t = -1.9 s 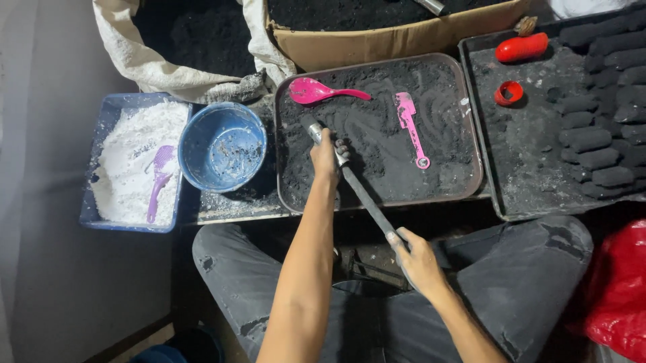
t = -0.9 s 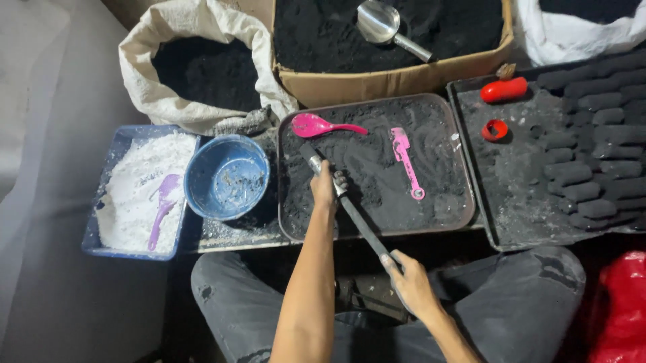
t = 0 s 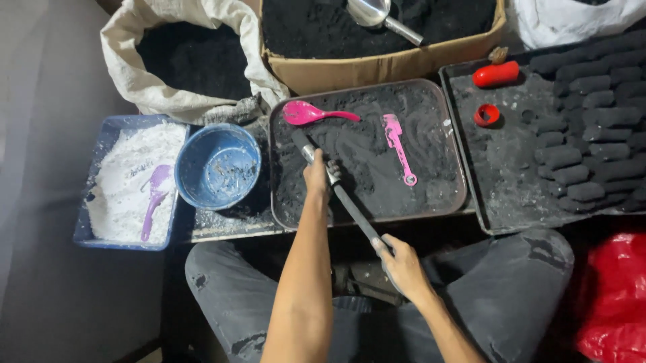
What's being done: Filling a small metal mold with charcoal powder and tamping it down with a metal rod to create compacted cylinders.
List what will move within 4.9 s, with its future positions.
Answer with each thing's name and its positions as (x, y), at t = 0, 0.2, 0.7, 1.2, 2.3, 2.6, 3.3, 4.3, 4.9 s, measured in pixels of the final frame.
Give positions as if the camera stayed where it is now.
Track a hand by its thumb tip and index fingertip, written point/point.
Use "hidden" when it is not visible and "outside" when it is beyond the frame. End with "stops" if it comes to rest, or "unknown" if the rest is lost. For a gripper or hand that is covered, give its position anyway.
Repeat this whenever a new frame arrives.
small metal tube mold: (320, 164) (322, 168) (330, 176) (370, 142) stops
long dark metal rod: (352, 209) (351, 209) (359, 217) (393, 182) (390, 172) stops
compacted charcoal cylinder: (299, 139) (300, 141) (302, 144) (299, 139) (311, 136) (342, 156) (358, 174) (520, 170) (531, 188)
left hand: (324, 150)/(326, 159) (328, 152)/(329, 163) (336, 160)/(337, 167) (341, 145)/(327, 133) (322, 139)/(302, 126) (351, 168)/(333, 143) (359, 176)/(349, 151) (335, 185)/(331, 166) (335, 189)/(331, 171)
right hand: (373, 242)/(380, 239) (373, 246)/(380, 240) (377, 251)/(385, 245) (408, 213)/(416, 211) (378, 190)/(390, 171) (343, 192)/(363, 161) (356, 196)/(359, 162) (497, 180)/(539, 165) (505, 200)/(538, 191)

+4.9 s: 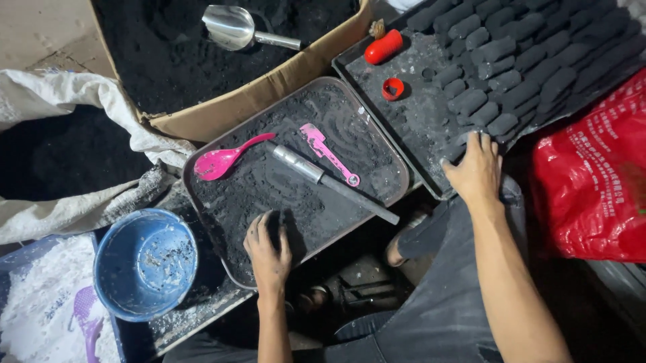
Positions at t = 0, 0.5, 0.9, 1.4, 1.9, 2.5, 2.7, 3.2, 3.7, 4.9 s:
small metal tube mold: (298, 163) (298, 163) (298, 163) (298, 163) (278, 195) (205, 210) (225, 245) (229, 256) (234, 257) (211, 275)
long dark metal rod: (332, 183) (332, 183) (332, 183) (328, 183) (322, 202) (326, 164) (327, 161) (335, 170) stops
compacted charcoal cylinder: (459, 144) (472, 150) (467, 150) stops
left hand: (283, 229)/(270, 213) (281, 230)/(271, 214) (273, 232)/(260, 217) (262, 233)/(247, 220) (266, 207)/(272, 188) (212, 222)/(187, 207) (232, 248)/(208, 239) (219, 252)/(196, 248) (215, 252)/(195, 251) (206, 262)/(180, 267)
right hand: (443, 163)/(466, 143) (456, 165)/(486, 147) (430, 155)/(451, 143) (339, 200)/(341, 186) (329, 212)/(325, 199) (350, 182)/(351, 170) (350, 181)/(353, 169) (232, 236)/(222, 189) (180, 216)/(174, 196) (215, 269)/(209, 251)

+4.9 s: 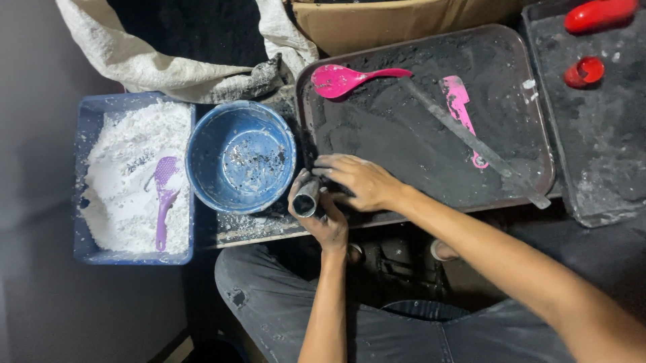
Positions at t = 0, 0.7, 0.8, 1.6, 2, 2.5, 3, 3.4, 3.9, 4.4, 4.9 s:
small metal tube mold: (307, 200) (303, 199) (305, 196) (314, 196) (314, 193) (314, 190) (313, 188) (312, 188) (313, 188) (323, 179) (362, 143)
left hand: (322, 187)/(297, 181) (319, 184)/(305, 181) (320, 184)/(304, 180) (325, 185)/(306, 178) (326, 187)/(304, 179) (324, 187)/(306, 178) (327, 185)/(306, 177) (328, 184)/(305, 177) (328, 186)/(305, 179) (339, 175)/(319, 164) (379, 136)/(365, 131)
right hand: (327, 197)/(325, 177) (357, 216)/(339, 206) (358, 215)/(344, 206) (360, 210)/(365, 202) (366, 204)/(368, 200) (386, 183)/(383, 161) (356, 190)/(340, 166) (378, 193)/(371, 178) (387, 192)/(384, 182) (398, 153)/(411, 165) (424, 119)/(441, 105)

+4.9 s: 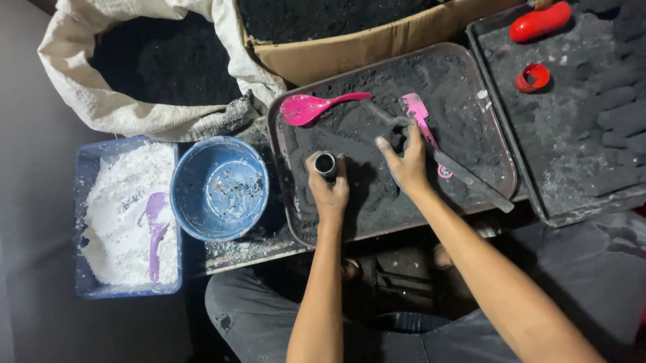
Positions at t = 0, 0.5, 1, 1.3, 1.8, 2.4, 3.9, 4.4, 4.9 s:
right hand: (380, 138)/(394, 123) (384, 141)/(392, 129) (374, 148)/(374, 133) (328, 165)/(326, 141) (330, 183)/(321, 166) (327, 177)/(318, 158) (359, 177)/(362, 169) (391, 116)/(382, 141) (393, 96)/(388, 130)

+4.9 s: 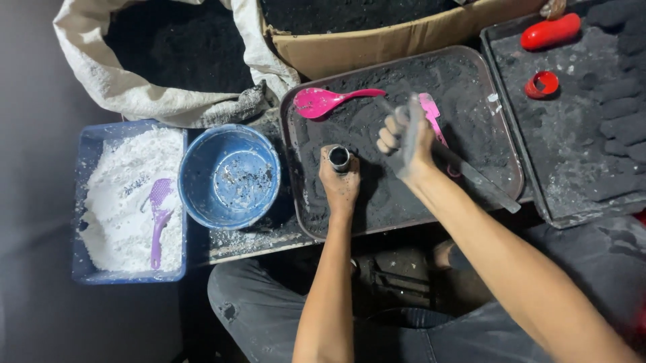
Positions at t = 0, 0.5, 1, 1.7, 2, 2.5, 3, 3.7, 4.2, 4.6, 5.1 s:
pink plastic spoon: (331, 100) (331, 100) (331, 100) (333, 93) (423, 64) (449, 68) (361, 87) (391, 79) (390, 124) (443, 78) (375, 123)
right hand: (415, 93)/(408, 127) (332, 160)/(324, 153) (324, 161)/(322, 154) (378, 83)/(365, 75) (460, 66)/(472, 59) (471, 82)/(481, 83) (389, 93)/(394, 90) (421, 84)/(431, 87) (427, 125)/(432, 122) (460, 108)/(468, 111) (406, 127)/(414, 130)

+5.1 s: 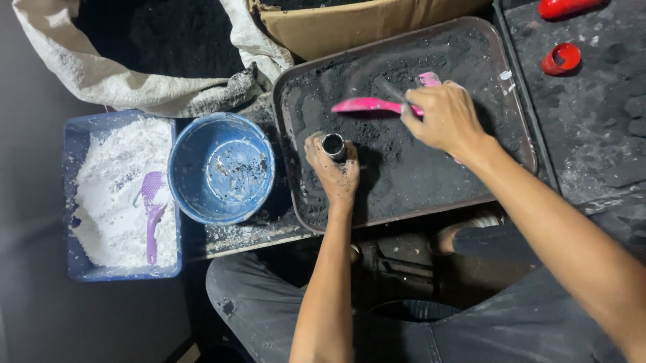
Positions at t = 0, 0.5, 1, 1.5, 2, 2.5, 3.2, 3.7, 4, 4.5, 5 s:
pink plastic spoon: (372, 105) (407, 109) (462, 67) stops
right hand: (407, 108)/(415, 111) (448, 128)/(452, 125) (445, 118)/(462, 98) (351, 152)/(332, 133) (379, 172)/(375, 160) (375, 108)/(370, 137) (317, 148)/(304, 134) (370, 185)/(365, 132) (357, 154)/(330, 125) (370, 174)/(365, 160) (363, 171)/(379, 166)

